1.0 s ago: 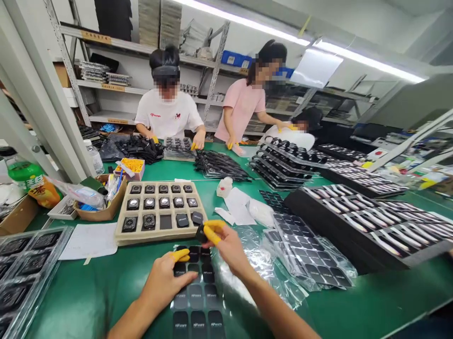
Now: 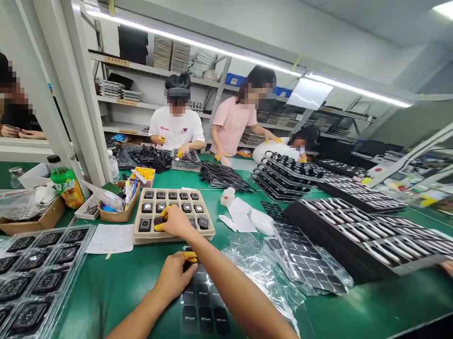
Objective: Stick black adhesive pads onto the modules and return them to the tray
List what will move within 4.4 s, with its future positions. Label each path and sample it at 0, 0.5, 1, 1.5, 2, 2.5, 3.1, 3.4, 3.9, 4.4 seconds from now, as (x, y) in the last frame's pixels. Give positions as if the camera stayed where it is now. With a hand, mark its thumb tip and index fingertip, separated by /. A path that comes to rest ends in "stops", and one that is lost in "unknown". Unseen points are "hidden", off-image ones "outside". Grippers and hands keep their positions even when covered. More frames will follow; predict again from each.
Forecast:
black glossy watch module: (159, 222) (186, 261) (189, 258) (192, 255) (194, 259) (189, 261) (191, 252) (192, 254) (195, 258) (195, 259)
small white wiping cloth: (227, 222) (227, 222) (227, 222) (229, 222) (198, 248) (195, 246) (220, 228) stops
black adhesive pad: hidden hidden (211, 255) (211, 255) (211, 255) (211, 255) (211, 255) (213, 251) (224, 251) (210, 284)
left hand: (194, 266)/(197, 264) (199, 274)/(195, 250) unknown
right hand: (161, 229)/(161, 222) (184, 260)/(184, 247) (218, 239)/(216, 239) (236, 222)/(238, 223) (194, 256)/(193, 257) (204, 248)/(202, 248) (211, 248)/(212, 240) (211, 245)/(214, 244) (222, 244)/(225, 244) (212, 267)/(214, 269)

